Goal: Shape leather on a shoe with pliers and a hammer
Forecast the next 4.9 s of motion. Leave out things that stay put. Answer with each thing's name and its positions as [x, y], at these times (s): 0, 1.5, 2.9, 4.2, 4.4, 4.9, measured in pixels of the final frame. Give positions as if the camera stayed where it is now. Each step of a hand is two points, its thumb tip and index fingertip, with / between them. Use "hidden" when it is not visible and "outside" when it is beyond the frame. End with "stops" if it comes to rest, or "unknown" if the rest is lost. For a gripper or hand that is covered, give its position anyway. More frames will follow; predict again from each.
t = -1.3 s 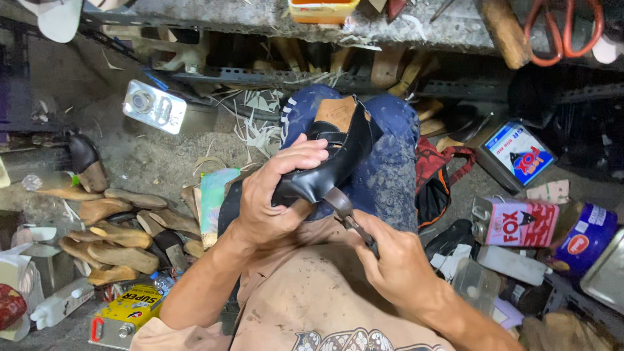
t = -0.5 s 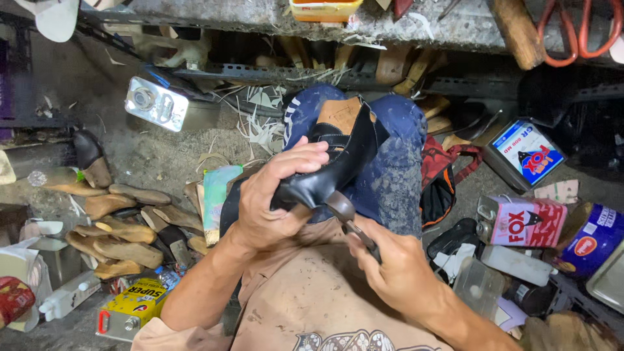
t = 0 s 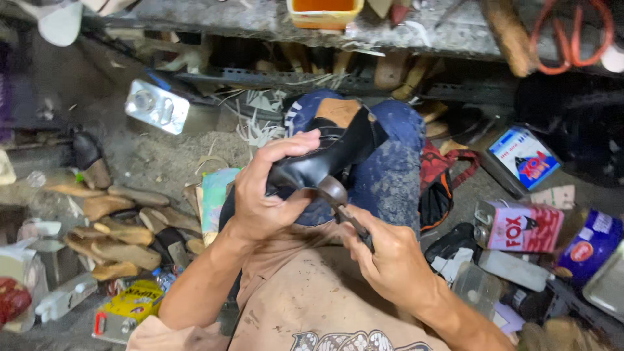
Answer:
black leather shoe on a wooden last: [329, 146] [324, 144] [336, 160] [331, 156] [330, 152] [334, 139]
metal lasting pliers: [346, 213] [327, 196] [351, 206] [345, 191] [346, 184] [342, 174]
left hand: [319, 180]/[306, 151] [286, 160]/[289, 132] [304, 195]/[308, 169] [305, 181]/[303, 158] [301, 173]/[300, 151] [296, 157]/[297, 135]
right hand: [351, 233]/[344, 209] [339, 215]/[325, 199] [370, 235]/[363, 213] [366, 215]/[358, 201] [365, 212]/[357, 204] [351, 187]/[350, 180]

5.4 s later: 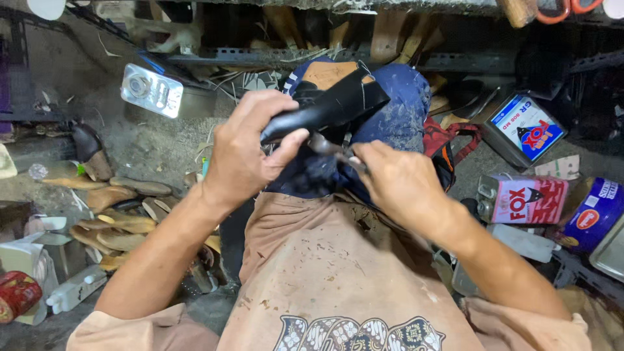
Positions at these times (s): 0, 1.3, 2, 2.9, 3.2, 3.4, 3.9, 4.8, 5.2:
black leather shoe on a wooden last: [326, 105] [319, 106] [344, 140] [339, 143] [337, 145] [341, 139] [338, 142] [330, 118] [350, 117]
metal lasting pliers: [341, 156] [354, 203] [396, 229] stops
wooden-handled cobbler's hammer: [517, 10] [517, 10] [517, 10] [329, 143] [315, 146] [315, 146] [320, 140] [490, 167] [476, 167]
left hand: [304, 131]/[297, 108] [300, 135]/[284, 109] [320, 121]/[311, 124] [319, 147]/[316, 122] [318, 147]/[315, 124] [317, 145]/[314, 121] [320, 146]/[316, 124] [404, 182]/[379, 133] [349, 140]/[338, 114]
right hand: [358, 169]/[356, 161] [364, 210]/[369, 204] outside [359, 146]/[362, 147] [323, 154]/[336, 160] [336, 155]/[349, 150] [335, 142]/[331, 133] [469, 169]/[461, 191] [457, 174]/[453, 167]

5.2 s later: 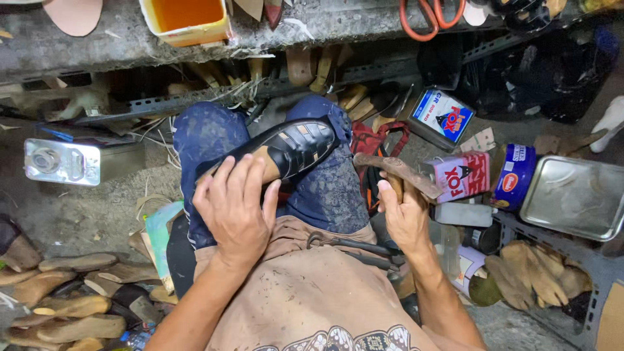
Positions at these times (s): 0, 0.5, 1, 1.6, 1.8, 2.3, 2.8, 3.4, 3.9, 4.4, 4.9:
black leather shoe on a wooden last: [273, 156] [275, 157] [274, 153] [270, 160] [267, 162] [245, 171] [246, 175] [247, 175] [251, 183] [249, 183] [251, 172]
metal lasting pliers: [351, 249] [351, 249] [351, 249] [351, 249] [351, 249] [351, 249] [351, 249] [351, 249] [351, 249] [343, 232] [373, 219]
wooden-handled cobbler's hammer: [398, 175] [389, 117] [428, 119] [393, 8] outside outside stops
left hand: [276, 180]/[258, 158] [279, 183]/[269, 169] [286, 170]/[264, 163] [305, 222]/[300, 206] [273, 184]/[267, 160] [219, 160]/[248, 135] [213, 161]/[250, 140] [211, 163]/[251, 140] [209, 168]/[256, 141] [209, 170]/[266, 138] [220, 157]/[257, 138]
right hand: [386, 182]/[382, 175] [365, 135]/[365, 112] [397, 130]/[393, 161] [392, 21]/[400, 15] outside [298, 117]/[303, 106] [304, 111]/[303, 103] [306, 111]/[306, 103] [319, 114]/[319, 112] [363, 225]/[372, 223] [390, 211]/[355, 205]

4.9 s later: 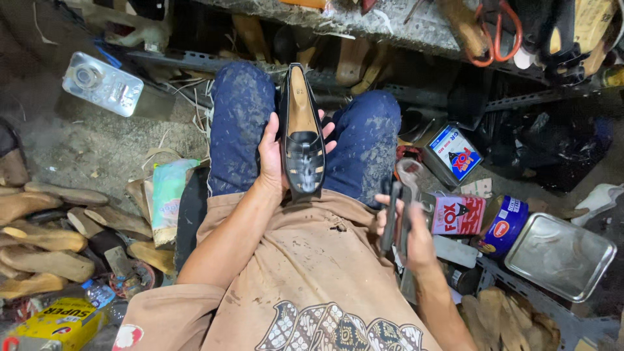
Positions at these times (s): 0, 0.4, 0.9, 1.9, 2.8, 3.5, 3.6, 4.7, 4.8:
black leather shoe on a wooden last: [300, 134] [305, 146] [330, 143] [330, 89] [384, 116] [336, 99] [343, 99] [361, 104] [366, 109]
metal lasting pliers: [400, 205] [382, 198] [401, 178] [369, 175] [418, 164] [350, 181] [346, 178] [357, 196] [371, 201]
left hand: [272, 115]/[309, 109] [281, 128]/[316, 129] [333, 125]/[310, 101] [323, 103]/[315, 62] [360, 149]/[374, 109] [308, 119]/[319, 85] [311, 124]/[322, 87] [328, 148]/[334, 137] [325, 155]/[338, 141]
right hand: [412, 205]/[376, 197] [373, 202]/[364, 198] [381, 195]/[377, 188] [359, 198]/[344, 186] [449, 190]/[419, 149] [350, 209]/[337, 202] [345, 207]/[328, 199] [362, 218]/[328, 209] [379, 228]/[339, 211]

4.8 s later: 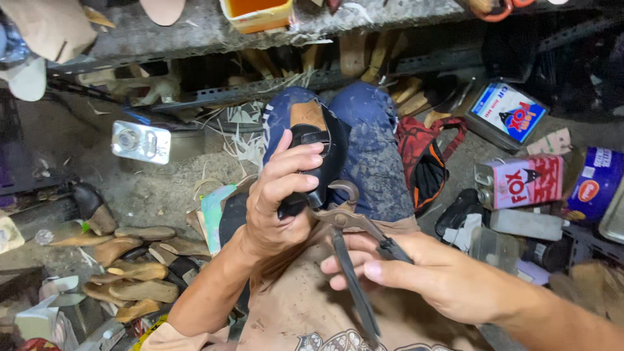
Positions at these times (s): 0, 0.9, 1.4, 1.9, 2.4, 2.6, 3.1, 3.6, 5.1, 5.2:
black leather shoe on a wooden last: [317, 151] [307, 157] [303, 150] [307, 150] [299, 152] [293, 150] [290, 142] [296, 145] [316, 178] [316, 175]
metal lasting pliers: [353, 239] [346, 233] [329, 216] [330, 221] [316, 218] [311, 210] [305, 188] [312, 205] [388, 228] [388, 228]
wooden-handled cobbler's hammer: [483, 5] [483, 5] [483, 5] [483, 5] [483, 5] [483, 5] [483, 5] [483, 5] [483, 5] outside
left hand: [306, 190]/[308, 180] [307, 196]/[283, 162] [301, 186]/[280, 155] [298, 189]/[289, 159] [275, 192]/[277, 166] [265, 179]/[266, 152] [254, 172]/[257, 142] [266, 182]/[269, 151] [282, 168]/[267, 139] [287, 167]/[274, 138]
right hand: [366, 269]/[330, 246] [352, 261]/[354, 266] [348, 240]/[338, 214] [344, 241]/[338, 220] [331, 234]/[329, 211] [335, 229]/[323, 199] [320, 205]/[309, 185] [336, 216]/[328, 200] outside outside

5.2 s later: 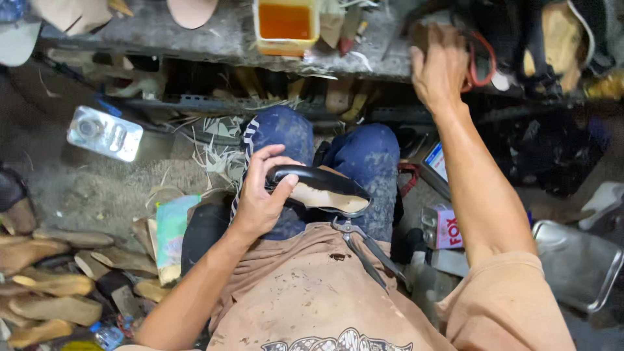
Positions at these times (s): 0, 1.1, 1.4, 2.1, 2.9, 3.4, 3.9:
black leather shoe on a wooden last: [318, 188] [304, 188] [309, 187] [310, 182] [324, 182] [308, 183] [307, 189]
wooden-handled cobbler's hammer: [421, 31] [325, 165] [351, 159] [343, 187] [384, 191] [334, 184] [389, 178]
left hand: [293, 176]/[282, 149] [297, 188]/[284, 148] [300, 188]/[286, 148] [302, 177]/[287, 142] [311, 188]/[286, 142] [309, 186]/[280, 137] [253, 171]/[303, 158]
right hand: [414, 49]/[429, 22] [320, 178]/[330, 179] [338, 172]/[341, 175] [329, 184]/[334, 186] [355, 199]/[357, 186] [358, 189]/[354, 180] [359, 176]/[349, 177]

